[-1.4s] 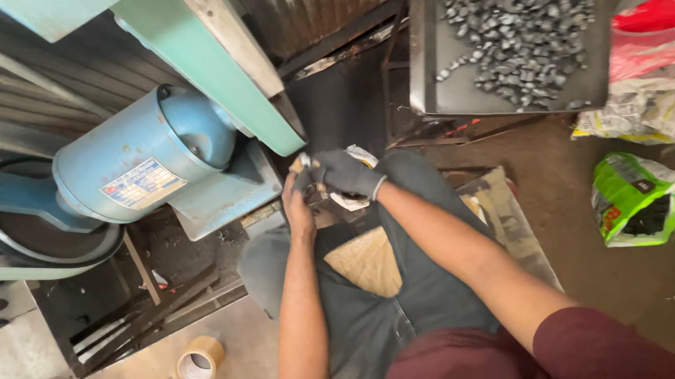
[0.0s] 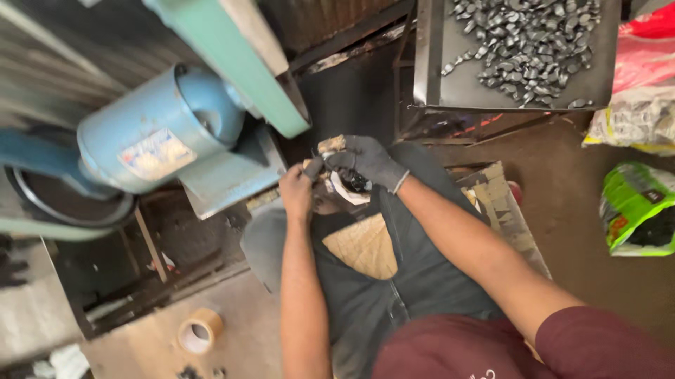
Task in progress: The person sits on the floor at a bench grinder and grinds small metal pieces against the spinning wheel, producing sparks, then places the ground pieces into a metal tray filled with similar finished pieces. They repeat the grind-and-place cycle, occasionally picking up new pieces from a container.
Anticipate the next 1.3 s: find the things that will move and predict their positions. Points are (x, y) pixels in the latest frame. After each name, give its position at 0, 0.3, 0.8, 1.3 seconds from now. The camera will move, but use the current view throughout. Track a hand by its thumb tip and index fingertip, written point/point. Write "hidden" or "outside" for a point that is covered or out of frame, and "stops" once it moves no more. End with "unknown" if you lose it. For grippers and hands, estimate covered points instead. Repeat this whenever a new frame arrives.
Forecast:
small metal piece: (326, 156) (319, 129) (326, 153) (313, 142)
left hand: (316, 163)/(315, 168) (306, 158)/(317, 142) (316, 174)/(314, 157) (309, 164)/(306, 162)
right hand: (332, 156)/(324, 146) (325, 122)/(320, 126) (334, 169)/(333, 162) (316, 147)/(322, 148)

